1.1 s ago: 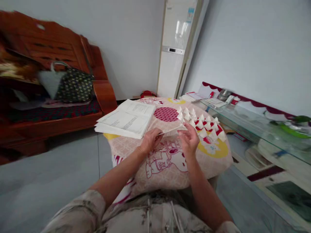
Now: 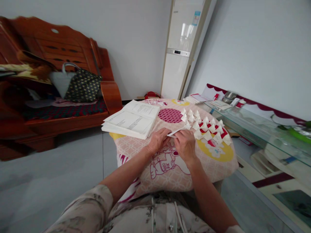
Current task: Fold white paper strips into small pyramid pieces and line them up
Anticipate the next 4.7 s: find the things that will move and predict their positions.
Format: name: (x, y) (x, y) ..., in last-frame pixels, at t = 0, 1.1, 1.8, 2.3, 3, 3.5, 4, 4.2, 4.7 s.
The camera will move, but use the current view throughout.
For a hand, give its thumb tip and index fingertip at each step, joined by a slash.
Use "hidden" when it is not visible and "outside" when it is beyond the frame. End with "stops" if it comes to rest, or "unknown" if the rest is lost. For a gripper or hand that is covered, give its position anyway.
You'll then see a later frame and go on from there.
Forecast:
white printed paper sheet: (175, 132) (175, 153) (179, 154) (178, 153) (178, 150) (179, 149) (180, 150) stops
left hand: (171, 137)/(171, 135) (176, 130)/(173, 131) (180, 130)/(177, 131) (181, 126)/(177, 129) (162, 131)/(164, 129) (168, 139)/(169, 133) stops
right hand: (176, 136)/(174, 137) (179, 138)/(176, 137) (180, 131)/(183, 135) (180, 129)/(183, 133) (186, 137)/(188, 136) (189, 137)/(193, 141) (190, 139)/(191, 142) (190, 143)/(190, 144) (189, 148)/(189, 146)

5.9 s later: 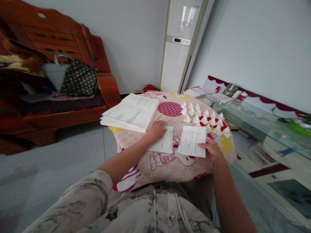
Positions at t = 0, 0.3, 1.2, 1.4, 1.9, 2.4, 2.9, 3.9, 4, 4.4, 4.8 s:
white printed paper sheet: (192, 141) (191, 142) (182, 135) (178, 135) (175, 133) stops
white printed half sheet: (164, 142) (161, 141) (145, 115) stops
left hand: (166, 129)/(166, 123) (161, 129)/(162, 127) (162, 137)/(171, 120) (168, 141)/(177, 137) (168, 138)/(173, 138) (167, 130)/(168, 126) (165, 130)/(165, 124) stops
right hand: (198, 146)/(197, 141) (196, 146)/(195, 142) (188, 140)/(186, 135) (182, 138)/(181, 135) (182, 145)/(180, 139) (181, 133)/(182, 135) (182, 133)/(184, 136) stops

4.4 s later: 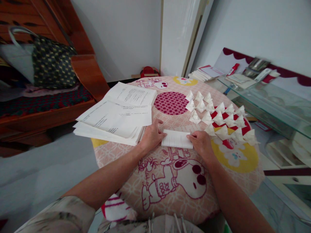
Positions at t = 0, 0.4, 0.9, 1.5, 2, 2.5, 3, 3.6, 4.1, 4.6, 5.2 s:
left hand: (163, 134)/(164, 124) (163, 134)/(163, 124) (163, 134)/(166, 125) (171, 141)/(178, 140) (173, 148)/(179, 141) (171, 146)/(179, 142) (170, 146)/(178, 141) (169, 147)/(178, 147) (158, 148)/(162, 153) unknown
right hand: (189, 136)/(190, 141) (189, 135)/(190, 142) (189, 135)/(190, 141) (189, 135)/(191, 140) (189, 135)/(191, 139) (181, 145)/(180, 147) (179, 147)/(179, 150) (183, 144)/(182, 146) (183, 144)/(182, 145) (182, 143)/(181, 145) (183, 142)/(179, 146)

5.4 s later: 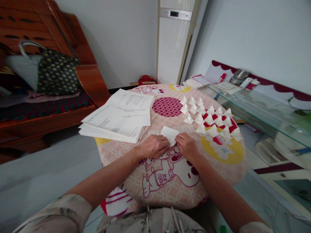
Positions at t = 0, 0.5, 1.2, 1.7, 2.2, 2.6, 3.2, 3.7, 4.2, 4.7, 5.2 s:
left hand: (168, 148)/(167, 148) (165, 143)/(167, 145) (161, 135)/(162, 126) (162, 135)/(162, 127) (162, 135)/(161, 127) (162, 135)/(162, 127) (162, 135)/(168, 132) (163, 141)/(171, 142) (161, 144)/(169, 146) (161, 143)/(167, 146) (164, 142)/(168, 140)
right hand: (178, 142)/(175, 145) (178, 144)/(176, 147) (177, 137)/(176, 134) (178, 137)/(175, 137) (178, 137)/(175, 138) (178, 137)/(175, 138) (178, 137)/(176, 134) (178, 137)/(175, 134) (174, 136)/(171, 135) (171, 140)/(171, 141) (181, 139)/(180, 140)

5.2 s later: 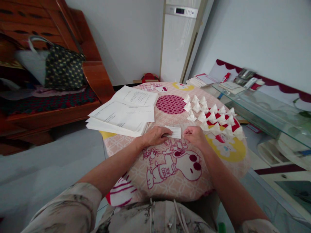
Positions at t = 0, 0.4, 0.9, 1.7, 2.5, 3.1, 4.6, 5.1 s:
white printed paper sheet: (174, 132) (173, 129) (172, 134) (170, 134) (172, 132) (171, 131) (172, 127) (172, 126)
left hand: (167, 138)/(171, 136) (170, 134)/(171, 135) (171, 127)/(170, 129) (168, 128)/(167, 129) (162, 126)/(163, 128) (164, 121)/(166, 122) (170, 120)/(171, 121) (170, 120)/(172, 120)
right hand: (184, 136)/(182, 136) (176, 135)/(175, 138) (175, 127)/(176, 130) (175, 126)/(178, 131) (176, 126)/(178, 129) (176, 125)/(178, 128) (178, 124)/(178, 128) (182, 121)/(179, 123)

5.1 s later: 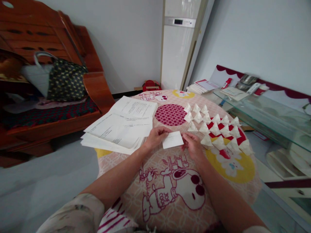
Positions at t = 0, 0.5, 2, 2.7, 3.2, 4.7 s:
left hand: (169, 134)/(171, 133) (167, 135)/(169, 135) (171, 134)/(169, 137) (167, 135)/(169, 137) (169, 141)/(176, 134) (168, 145)/(171, 148)
right hand: (183, 135)/(180, 136) (179, 140)/(175, 134) (178, 140)/(181, 146) (180, 138)/(182, 143) (181, 138)/(182, 142) unknown

